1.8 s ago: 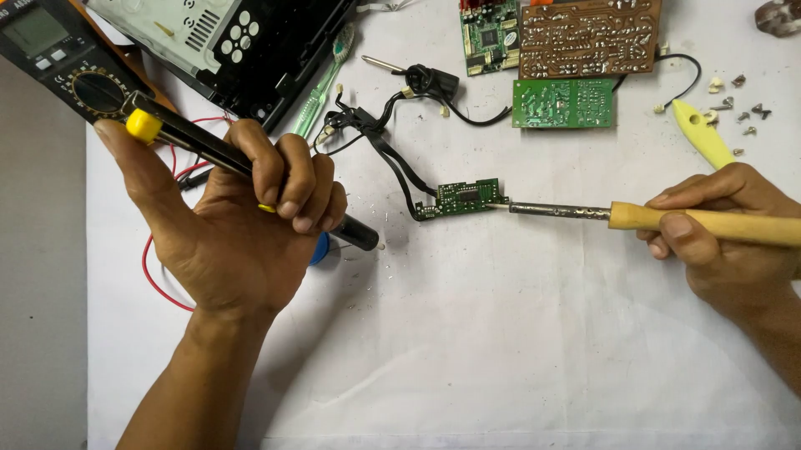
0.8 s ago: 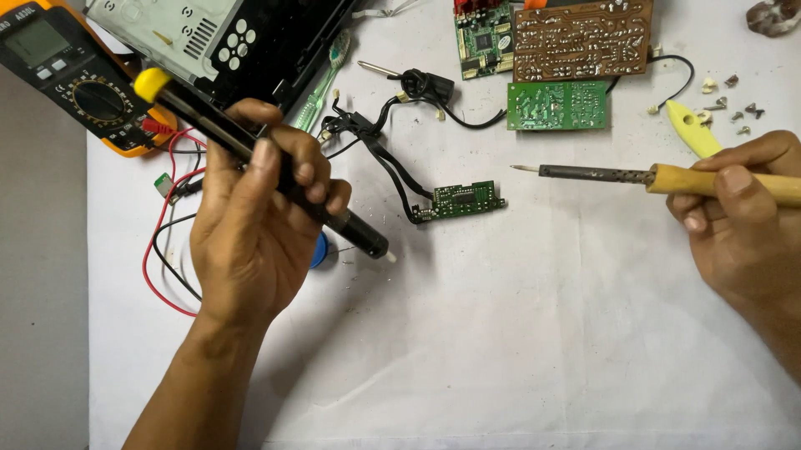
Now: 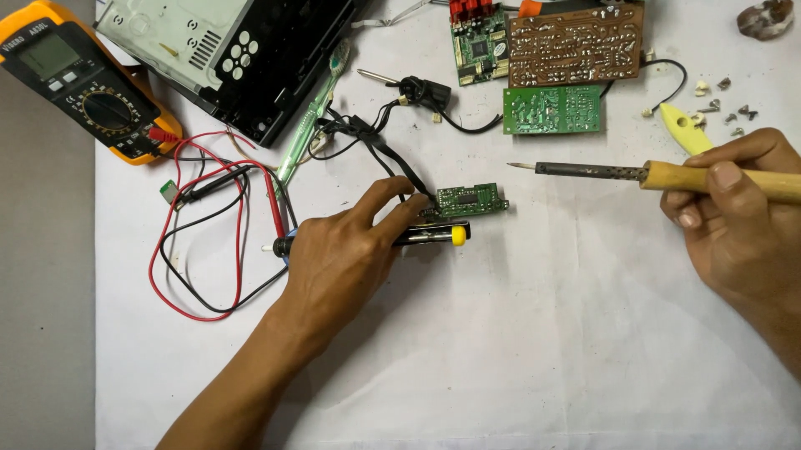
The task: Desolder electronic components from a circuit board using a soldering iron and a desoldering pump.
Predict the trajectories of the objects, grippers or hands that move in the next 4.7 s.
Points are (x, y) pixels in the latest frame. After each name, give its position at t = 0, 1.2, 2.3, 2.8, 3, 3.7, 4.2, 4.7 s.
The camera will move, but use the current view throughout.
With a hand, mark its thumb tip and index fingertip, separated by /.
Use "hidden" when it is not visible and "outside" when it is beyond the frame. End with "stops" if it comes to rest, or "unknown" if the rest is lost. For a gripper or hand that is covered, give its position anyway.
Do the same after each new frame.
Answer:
soldering iron with wooden handle: (678, 177) (679, 177) (662, 182) (662, 177) (660, 178) (658, 181) (660, 184) (660, 190)
black and yellow desoldering pump: (373, 239) (385, 240) (386, 264) (413, 245) (420, 245) (324, 248) (326, 269) (262, 231)
left hand: (399, 221)/(419, 197) (379, 233)/(427, 195) (432, 235)/(437, 202) (440, 240)/(455, 192) (402, 231)/(462, 194) (289, 316)/(359, 268) (306, 302)/(350, 291) (131, 260)/(290, 261)
right hand: (720, 161)/(709, 170) (719, 165)/(709, 170) (696, 170)/(678, 173) (699, 163)/(681, 170) (696, 163)/(677, 170) (696, 168)/(674, 173) (697, 170)/(677, 174) (696, 176)/(677, 182)

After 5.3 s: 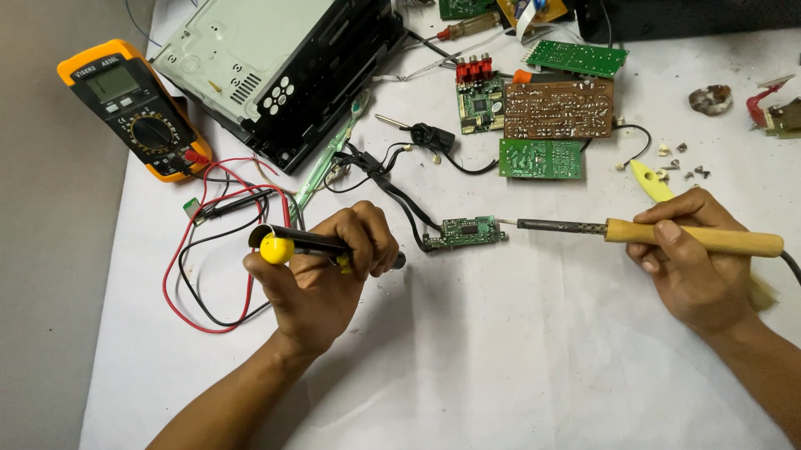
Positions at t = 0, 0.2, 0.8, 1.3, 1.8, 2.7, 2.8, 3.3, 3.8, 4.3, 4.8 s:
soldering iron with wooden handle: (636, 233) (635, 233) (637, 234) (638, 234) (636, 236) (642, 234) (638, 239) (619, 254) (612, 250) (604, 260) (601, 261)
black and yellow desoldering pump: (328, 247) (333, 245) (349, 296) (343, 241) (314, 253) (270, 207) (271, 207) (283, 208) (297, 206) (336, 218) (341, 219)
left hand: (250, 269)/(357, 276) (285, 271)/(371, 268) (408, 258)/(394, 261) (367, 288)/(388, 241) (276, 260)/(336, 290) (274, 214)/(298, 201) (292, 214)/(300, 191) (322, 207)/(299, 189) (310, 205)/(299, 200) (349, 227)/(339, 212) (355, 228)/(345, 214)
right hand: (663, 221)/(650, 225) (665, 221)/(650, 225) (664, 222)/(649, 227) (666, 226)/(654, 227) (663, 228)/(652, 229) (671, 227)/(663, 227) (664, 234)/(657, 230) (633, 257)/(636, 246) (634, 240)/(643, 242) (618, 246)/(626, 254) (614, 248)/(625, 253)

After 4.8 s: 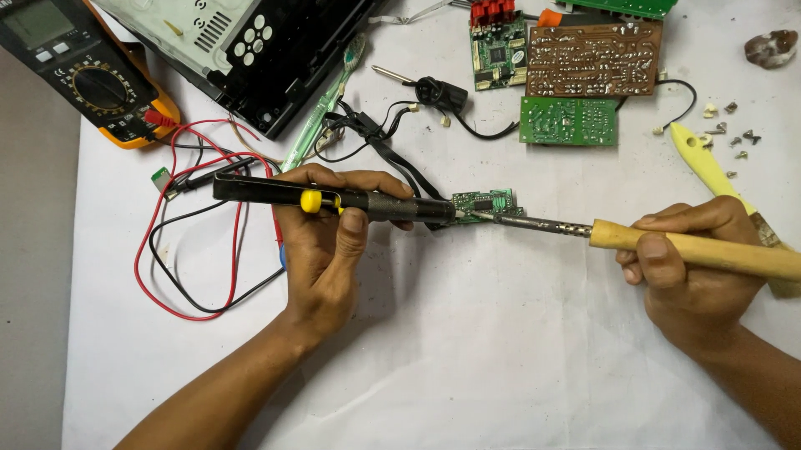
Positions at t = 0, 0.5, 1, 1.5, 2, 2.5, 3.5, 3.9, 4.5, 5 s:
soldering iron with wooden handle: (628, 240) (628, 240) (626, 239) (626, 238) (629, 239) (630, 239) (630, 239) (630, 239) (665, 230) (649, 231)
black and yellow desoldering pump: (335, 200) (343, 202) (330, 200) (321, 197) (325, 197) (327, 197) (349, 211) (353, 212) (221, 210) (239, 170)
left hand: (354, 212)/(340, 194) (364, 213)/(346, 197) (348, 210)/(333, 191) (338, 204)/(326, 191) (340, 204)/(327, 190) (343, 206)/(331, 193) (377, 224)/(354, 205) (383, 224)/(358, 205) (230, 218)/(235, 191) (216, 167)/(228, 140)
right hand: (646, 226)/(657, 231) (645, 227)/(658, 229) (643, 228)/(656, 230) (646, 228)/(659, 231) (649, 229)/(662, 230) (649, 229)/(663, 230) (651, 225)/(661, 228) (650, 227)/(665, 230) (698, 219)/(700, 223) (680, 216)/(677, 219)

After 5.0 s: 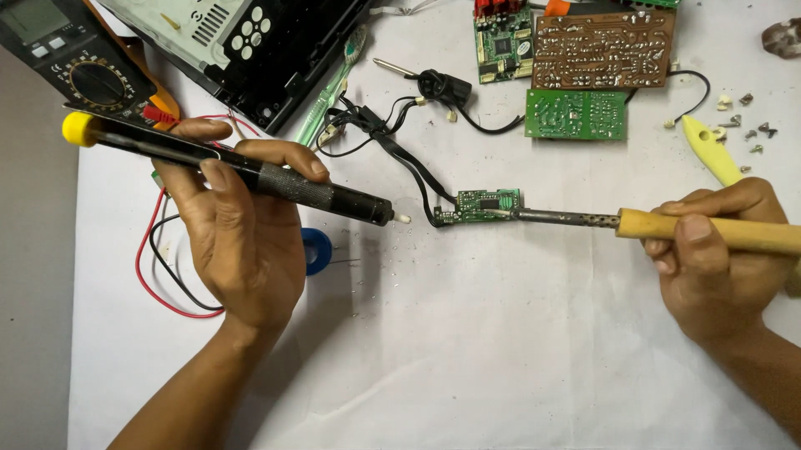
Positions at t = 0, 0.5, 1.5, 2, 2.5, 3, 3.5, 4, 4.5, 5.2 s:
soldering iron with wooden handle: (658, 228) (666, 215) (659, 211) (656, 222) (648, 230) (641, 233) stops
black and yellow desoldering pump: (235, 167) (221, 137) (320, 242) (380, 221) (396, 232) (400, 231) stops
blue solder spool: (310, 251) (310, 251) (358, 255) (414, 234) (430, 240) stops
left hand: (211, 165)/(224, 137) (245, 156)/(250, 134) (344, 285)/(356, 219) (416, 253)/(420, 215) (426, 258)/(428, 206) stops
right hand: (691, 213)/(688, 215) (707, 197)/(701, 203) (696, 195)/(693, 200) (692, 208)/(690, 210) (677, 215)/(684, 219) (665, 217)/(673, 222) (661, 217)/(672, 222) (661, 219)/(672, 222) stops

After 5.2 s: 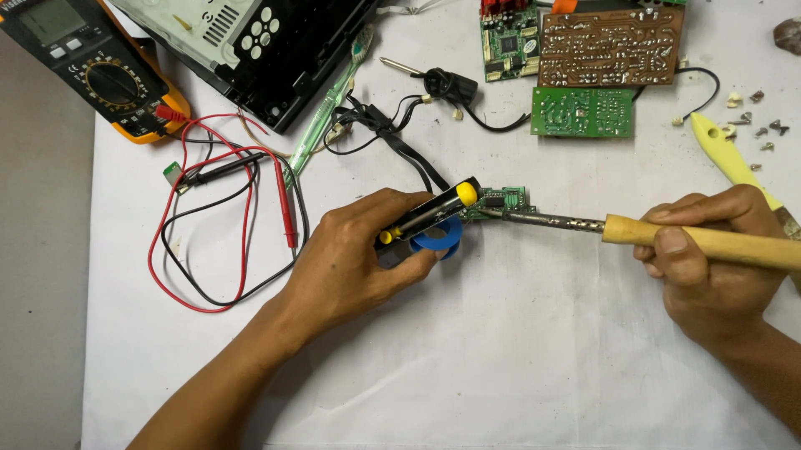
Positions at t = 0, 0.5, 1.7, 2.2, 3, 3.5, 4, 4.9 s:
soldering iron with wooden handle: (643, 234) (644, 234) (644, 235) (662, 220) (648, 231) stops
black and yellow desoldering pump: (407, 226) (406, 227) (393, 221) (361, 208) (403, 228) (403, 227) (405, 227) (393, 221)
blue solder spool: (436, 235) (436, 235) (427, 231) (399, 219) (434, 236) (434, 237) (437, 236) (429, 231)
left hand: (434, 253)/(434, 199) (434, 253)/(434, 201) (429, 247)/(430, 198) (401, 235)/(398, 192) (435, 254)/(432, 202) (436, 252)/(435, 202) (439, 252)/(436, 202) (433, 245)/(434, 195)
right hand: (667, 223)/(678, 223) (665, 222)/(673, 223) (667, 223)/(677, 224) (694, 206)/(695, 206) (672, 220)/(684, 221) (672, 218)/(680, 222) (668, 223)/(676, 221) (668, 223)/(678, 222)

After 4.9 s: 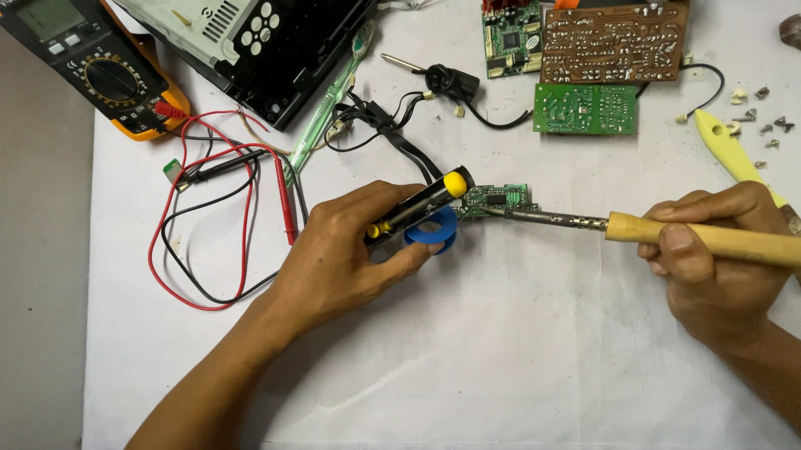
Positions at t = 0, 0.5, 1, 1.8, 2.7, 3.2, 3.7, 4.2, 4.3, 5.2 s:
soldering iron with wooden handle: (647, 231) (650, 232) (650, 231) (650, 230) (655, 228) (650, 229) (650, 228) (648, 229) (649, 229) (660, 218)
black and yellow desoldering pump: (394, 219) (392, 221) (394, 221) (395, 222) (395, 222) (398, 222) (402, 222) (402, 222) (402, 222) (380, 238)
blue solder spool: (431, 229) (427, 232) (428, 233) (430, 233) (429, 233) (432, 231) (435, 232) (435, 232) (435, 232) (415, 254)
left hand: (434, 242)/(436, 192) (431, 246)/(432, 198) (432, 249)/(431, 202) (433, 249)/(432, 203) (432, 249)/(431, 203) (436, 247)/(435, 198) (437, 247)/(436, 199) (438, 248)/(435, 197) (437, 249)/(436, 199) (418, 275)/(428, 222)
right hand: (671, 221)/(681, 220) (678, 221)/(686, 222) (676, 221)/(684, 222) (673, 220)/(680, 222) (681, 217)/(674, 221) (677, 218)/(683, 222) (676, 219)/(681, 219) (672, 219)/(683, 218) (673, 216)/(675, 220) (692, 207)/(692, 203)

